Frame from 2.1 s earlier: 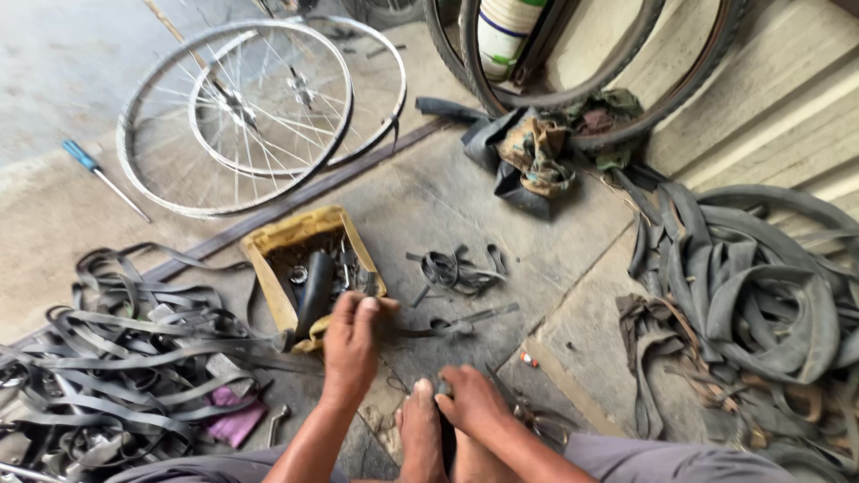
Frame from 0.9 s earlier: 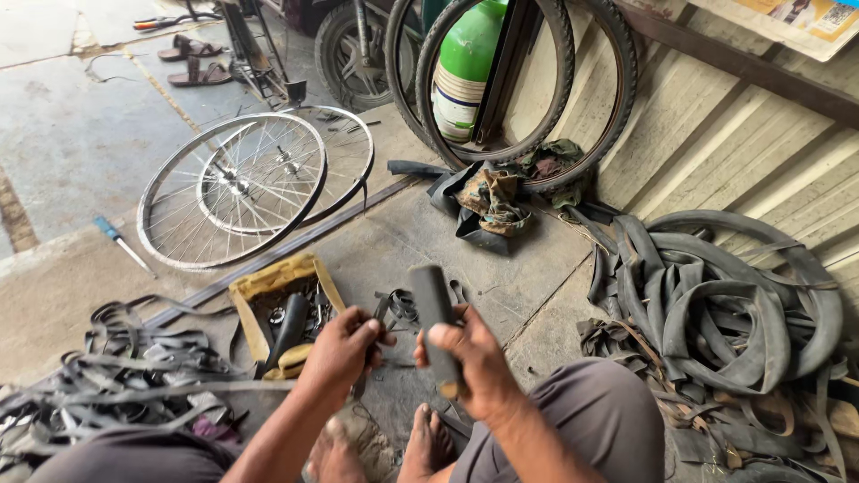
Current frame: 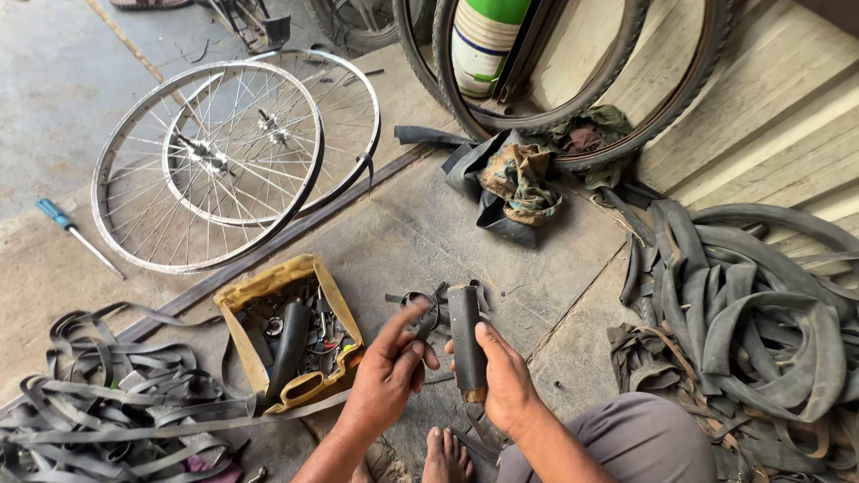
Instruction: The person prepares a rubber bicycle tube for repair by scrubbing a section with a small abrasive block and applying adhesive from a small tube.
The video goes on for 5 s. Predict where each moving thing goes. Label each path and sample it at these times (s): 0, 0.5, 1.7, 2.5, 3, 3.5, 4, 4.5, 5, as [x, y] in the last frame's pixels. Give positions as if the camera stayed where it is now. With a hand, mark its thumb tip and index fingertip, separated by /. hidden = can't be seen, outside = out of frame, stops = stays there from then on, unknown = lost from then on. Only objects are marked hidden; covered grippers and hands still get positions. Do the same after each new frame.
dark abrasive block with wooden core: [467, 341] [455, 353] [428, 415] [467, 300] [453, 344] [438, 413] [469, 361] [485, 312] [459, 343]
long gray rubber tube strip: [311, 408] [310, 390] [294, 406] [309, 408] [314, 407] [305, 407] [303, 403] [312, 419] [302, 412]
left hand: [419, 344]/[426, 307] [412, 336]/[416, 329] [415, 366]/[419, 359] [432, 372]/[438, 366] [429, 375]/[430, 365] [424, 374]/[434, 362] [420, 370]/[429, 354] [428, 375]/[431, 362] [414, 363]/[416, 351]
right hand: [483, 328]/[459, 326] [444, 347]/[464, 307] [417, 398]/[441, 335] [462, 280]/[494, 246] [445, 327]/[471, 289] [434, 391]/[463, 335] [465, 346]/[497, 303] [483, 293]/[513, 264] [432, 349]/[449, 313]

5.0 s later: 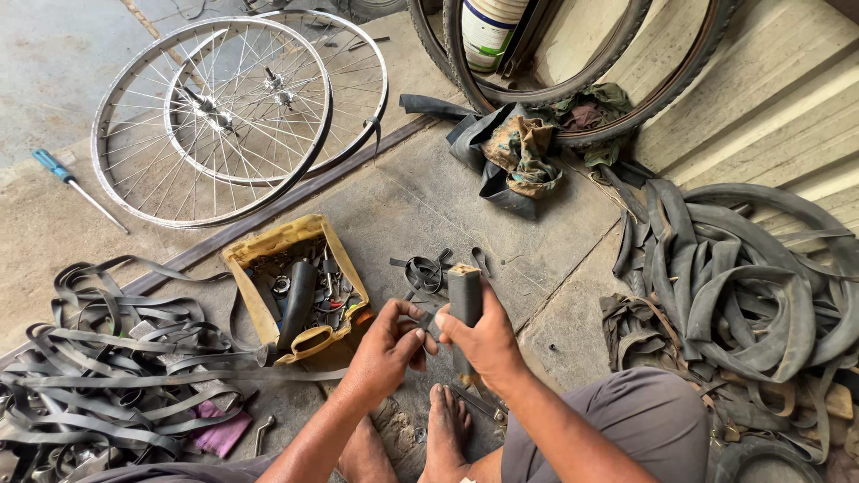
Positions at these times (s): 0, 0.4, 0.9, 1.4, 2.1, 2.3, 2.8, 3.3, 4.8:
dark abrasive block with wooden core: [464, 311] [454, 303] [438, 366] [493, 285] [474, 327] [451, 351] [449, 377] [459, 357] [470, 311]
left hand: [419, 330]/[421, 319] [422, 334]/[428, 327] [424, 337]/[430, 329] [434, 337]/[440, 329] [431, 337]/[437, 328] [437, 345]/[443, 339] [431, 342]/[442, 330] [425, 342]/[433, 328] [441, 359]/[451, 347]
right hand: [439, 317]/[454, 283] [433, 313]/[444, 284] [420, 353]/[452, 292] [487, 261]/[525, 225] [471, 310]/[499, 268] [447, 332]/[473, 282] [446, 349]/[476, 296] [457, 343]/[482, 291] [472, 293]/[499, 261]

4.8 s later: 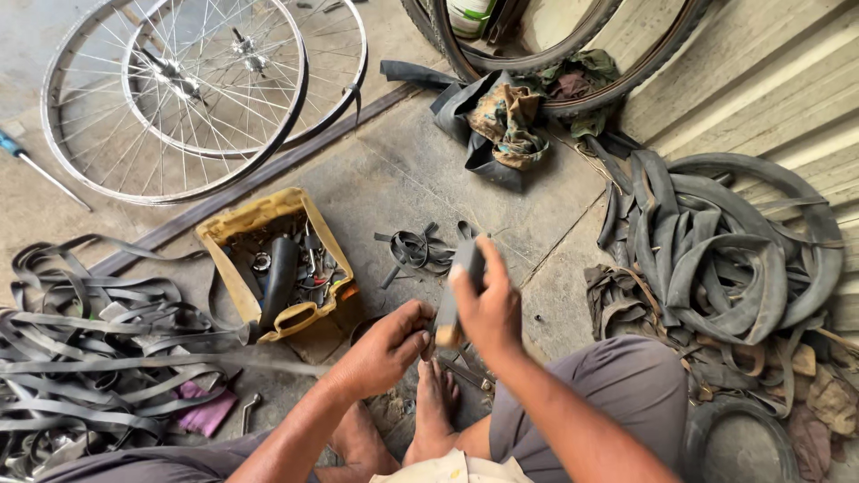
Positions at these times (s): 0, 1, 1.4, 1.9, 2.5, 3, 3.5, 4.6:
dark abrasive block with wooden core: [458, 290] [454, 300] [471, 300] [431, 359] [457, 331] [477, 265] [442, 310] [461, 346]
long gray rubber tube strip: [293, 366] [307, 343] [289, 359] [292, 364] [289, 363] [300, 360] stops
left hand: [429, 338]/[440, 326] [423, 319]/[427, 313] [407, 314]/[410, 306] [413, 328]/[420, 314] [410, 319]/[417, 306] [426, 335]/[432, 325] [423, 332]/[435, 312] [418, 329]/[433, 309]
right hand: [460, 271]/[486, 239] [428, 306]/[438, 260] [462, 290]/[467, 258] [421, 339]/[447, 281] [463, 303]/[484, 262] [480, 244]/[505, 217] [443, 290]/[462, 253] [464, 321]/[490, 273]

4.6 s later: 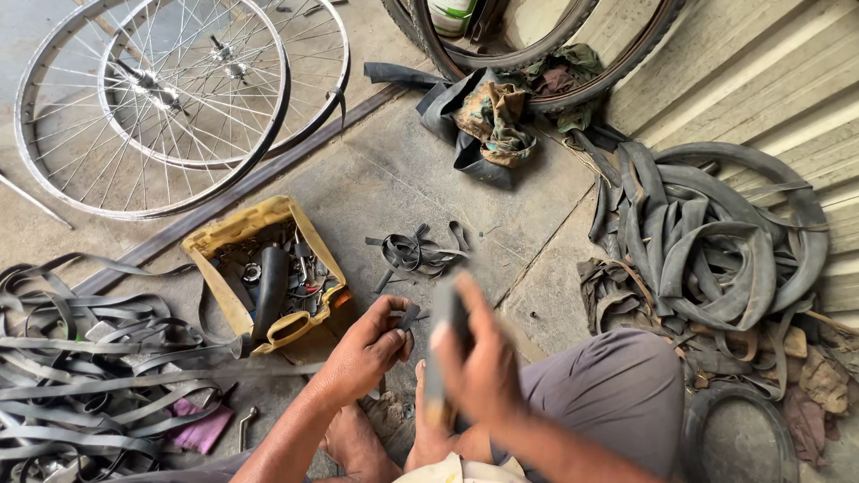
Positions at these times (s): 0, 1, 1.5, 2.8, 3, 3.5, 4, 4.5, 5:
dark abrasive block with wooden core: [444, 349] [438, 288] [427, 334] [421, 338] [405, 366] [413, 415] [401, 399] stops
long gray rubber tube strip: [287, 369] [286, 377] [293, 352] [233, 375] [232, 384] [265, 391] [278, 394] [282, 376] [276, 372]
left hand: [403, 334]/[417, 312] [412, 343]/[416, 334] [409, 342]/[419, 329] [300, 274]/[307, 268] [323, 296]/[324, 285] [387, 345]/[390, 344] [384, 341]/[386, 337] [389, 338]/[392, 326] [370, 337]/[370, 337]
right hand: [446, 324]/[470, 274] [440, 261]/[459, 232] [425, 313]/[444, 270] [425, 359]/[425, 314] [411, 385]/[409, 358] [408, 383]/[416, 374] [400, 376]/[411, 382] [414, 344]/[422, 359] [506, 317]/[501, 306]

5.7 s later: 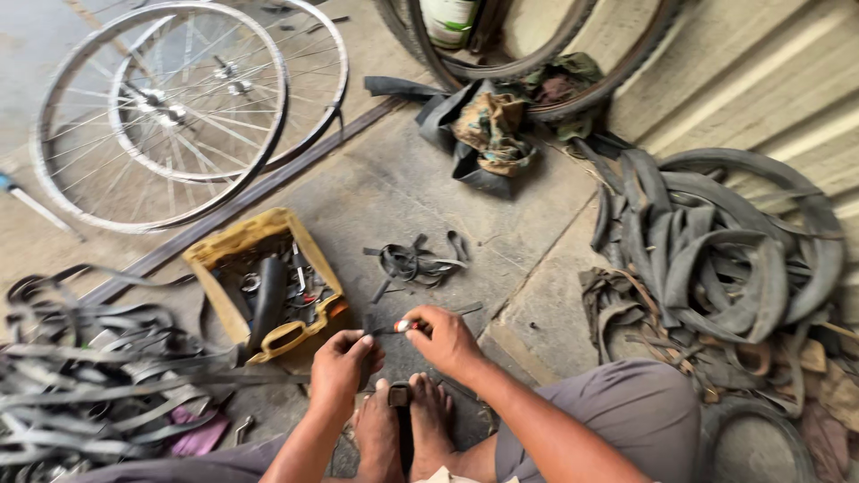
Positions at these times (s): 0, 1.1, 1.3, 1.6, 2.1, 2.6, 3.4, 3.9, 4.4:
long gray rubber tube strip: [279, 378] [273, 376] [269, 380] [266, 379] [266, 381] [262, 384] [267, 383] [272, 380] [290, 376]
small white and orange adhesive tube: [407, 325] [379, 333] [377, 335] [376, 333] [374, 328] [370, 330] [373, 331] [379, 326] [404, 342]
metal pliers: hidden [488, 388] [492, 391] [492, 385] [468, 310] [465, 303] [397, 349] [405, 347] [429, 362]
left hand: [368, 337]/[369, 336] [364, 333]/[365, 333] [362, 333]/[362, 332] [361, 331]/[361, 331] [360, 328]/[361, 329] [357, 330]/[358, 329] [359, 331]/[359, 329] [363, 330]/[365, 329] [388, 381]/[382, 383]
right hand: [411, 334]/[408, 324] [496, 369]/[493, 368] [500, 368]/[497, 366] [497, 365]/[495, 364] [459, 329]/[456, 305] [454, 303]/[455, 337] [409, 374]/[399, 330] [407, 364]/[413, 348] [427, 371]/[442, 368]

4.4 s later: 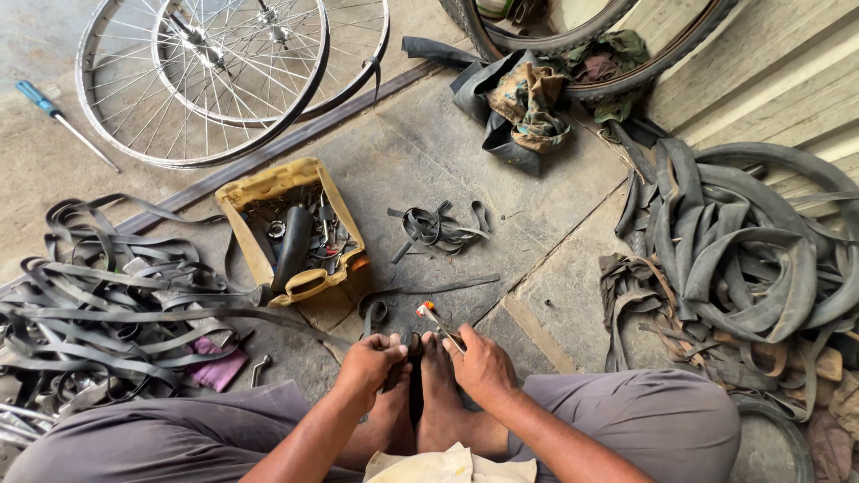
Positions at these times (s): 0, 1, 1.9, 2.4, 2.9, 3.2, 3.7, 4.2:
small white and orange adhesive tube: [425, 309] [434, 296] [423, 314] [421, 315] [432, 299] [443, 300] [421, 307] [423, 321]
metal pliers: [447, 331] [452, 317] [443, 326] [444, 327] [451, 313] [463, 320] [441, 329] [446, 333]
left hand: [403, 346]/[398, 348] [408, 327]/[404, 327] [413, 325]/[408, 322] [413, 324]/[409, 323] [413, 324]/[409, 321] [399, 309]/[399, 308] [411, 307]/[413, 306] [417, 313]/[418, 316]
right hand: [445, 339]/[460, 339] [454, 332]/[468, 331] [457, 336]/[467, 331] [460, 332]/[467, 329] [473, 322]/[477, 317] [459, 340]/[470, 357] [446, 349]/[452, 340] [455, 349]/[457, 340]

